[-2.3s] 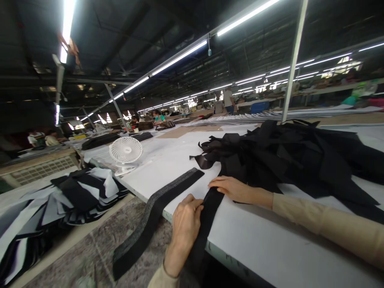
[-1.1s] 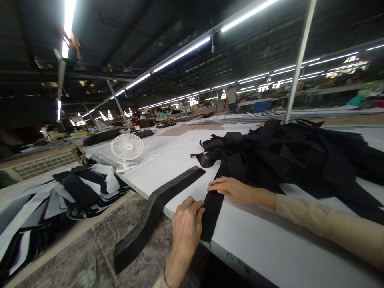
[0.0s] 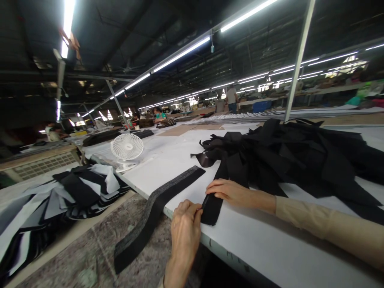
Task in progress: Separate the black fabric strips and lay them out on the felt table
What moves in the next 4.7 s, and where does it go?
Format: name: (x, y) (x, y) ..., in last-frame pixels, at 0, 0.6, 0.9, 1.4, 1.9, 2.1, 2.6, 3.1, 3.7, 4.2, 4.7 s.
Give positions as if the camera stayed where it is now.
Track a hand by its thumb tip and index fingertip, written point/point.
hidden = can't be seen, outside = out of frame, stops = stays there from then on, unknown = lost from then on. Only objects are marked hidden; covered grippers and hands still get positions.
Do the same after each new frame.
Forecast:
black fabric strip: (216, 196) (216, 185) (214, 188) (217, 180) (217, 178) (218, 179) (218, 178) (217, 180) (217, 181) (212, 178) (213, 192)
left hand: (198, 209)/(203, 208) (199, 203)/(203, 208) (196, 202)/(202, 207) (196, 207)/(193, 205) (192, 209)/(198, 210) (193, 209)/(198, 209) (193, 211)/(200, 214) (190, 208)/(196, 209) (191, 212)/(197, 218) (186, 217)/(194, 210) (191, 186)/(190, 180)
right hand: (216, 194)/(205, 195) (213, 192)/(202, 193) (216, 186)/(204, 185) (209, 202)/(199, 203) (210, 201)/(198, 203) (207, 202)/(200, 206) (213, 203)/(200, 210) (207, 206)/(196, 210) (207, 207)/(197, 212) (210, 209)/(199, 219) (209, 203)/(204, 190)

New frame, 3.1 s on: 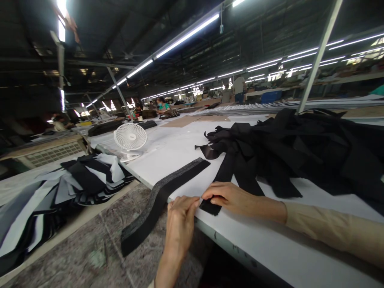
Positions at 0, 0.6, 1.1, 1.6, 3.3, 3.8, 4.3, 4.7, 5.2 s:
black fabric strip: (224, 173) (225, 174) (219, 171) (219, 185) hidden hidden hidden hidden hidden
black fabric strip: (161, 191) (161, 191) (161, 191) (162, 190) hidden hidden (130, 222) (165, 246) (184, 225)
left hand: (195, 200)/(201, 202) (196, 205)/(202, 210) (191, 209)/(199, 202) (196, 178)/(195, 172) unknown
right hand: (212, 199)/(201, 202) (213, 200)/(202, 205) (216, 202)/(205, 211) (215, 195)/(209, 183) (210, 181)/(204, 180) (210, 181)/(204, 181) (211, 178)/(202, 178) (199, 185)/(202, 189) (228, 181)/(221, 178)

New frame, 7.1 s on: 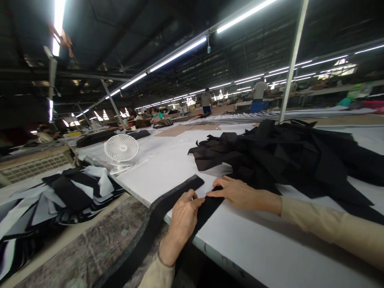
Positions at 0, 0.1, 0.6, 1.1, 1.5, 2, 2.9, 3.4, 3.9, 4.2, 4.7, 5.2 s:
black fabric strip: (190, 232) (190, 232) (190, 236) (193, 231) (196, 228) (200, 222) (206, 214) (204, 210) (207, 209) (208, 203) (207, 202) (214, 185)
left hand: (197, 201)/(207, 201) (197, 200)/(206, 201) (202, 196)/(207, 190) (193, 202)/(204, 202) (203, 194)/(205, 188) (195, 202)/(203, 205) (196, 205)/(203, 208) (195, 207)/(199, 204) (191, 211)/(197, 213) (201, 197)/(204, 197) (191, 212)/(199, 212) (196, 200)/(201, 201)
right hand: (228, 193)/(208, 195) (227, 194)/(207, 199) (223, 188)/(209, 188) (224, 191)/(206, 195) (222, 188)/(208, 189) (225, 188)/(207, 191) (221, 191)/(207, 198) (215, 192)/(204, 192) (212, 201)/(203, 203) (210, 197)/(201, 197) (210, 204)/(200, 203) (207, 201)/(199, 201)

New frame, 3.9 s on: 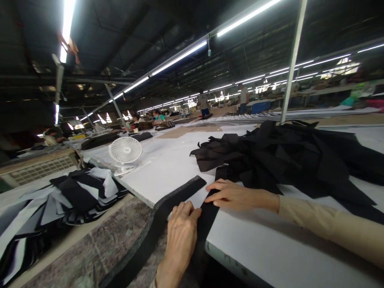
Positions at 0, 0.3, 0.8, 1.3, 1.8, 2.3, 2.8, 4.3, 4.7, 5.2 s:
black fabric strip: (210, 206) (211, 202) (210, 200) (217, 184) (216, 181) (214, 182) (212, 182) (242, 209) stops
black fabric strip: (160, 212) (160, 212) (160, 212) (160, 212) (160, 212) (160, 212) (160, 212) (160, 217) (178, 198) (190, 189)
left hand: (194, 211)/(201, 212) (204, 197)/(207, 197) (194, 211)/(202, 211) (200, 200)/(204, 201) (193, 213)/(200, 218) (190, 212)/(191, 212) (189, 222)/(197, 225) (190, 191)/(194, 190) (170, 183)/(172, 186) (201, 190)/(191, 180)
right hand: (215, 200)/(206, 203) (212, 197)/(204, 197) (213, 204)/(203, 202) (210, 201)/(202, 201) (217, 202)/(201, 209) (208, 209)/(197, 211) (212, 210)/(197, 217) (212, 180)/(205, 181) (210, 193)/(204, 193) (210, 195)/(203, 195)

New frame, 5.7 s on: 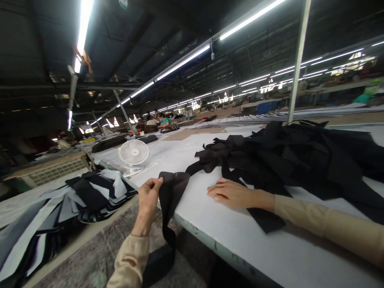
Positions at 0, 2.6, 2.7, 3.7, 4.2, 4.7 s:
black fabric strip: (168, 204) (104, 283) (110, 278) (140, 253) (165, 247) (200, 218)
black fabric strip: hidden (189, 170) (189, 170) (184, 173) stops
left hand: (165, 178)/(163, 187) (106, 224)/(111, 226) (111, 222)/(116, 225) (142, 213)/(145, 218) (198, 200)/(197, 198) (204, 200)/(207, 198)

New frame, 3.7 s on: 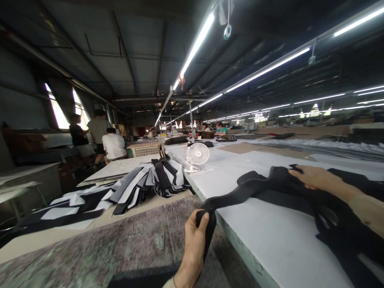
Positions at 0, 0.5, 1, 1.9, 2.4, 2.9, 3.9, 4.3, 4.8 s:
black fabric strip: (204, 248) (228, 261) (269, 258) (243, 251) (247, 250) (268, 268) (289, 264) (291, 266) (288, 261)
left hand: (210, 212)/(209, 218) (275, 235)/(272, 231) (278, 238)/(283, 238) (294, 241)/(308, 252) (296, 243)/(311, 255) (284, 242)/(299, 248) (291, 244)/(298, 247) (280, 243)/(292, 250) (286, 239)/(295, 250)

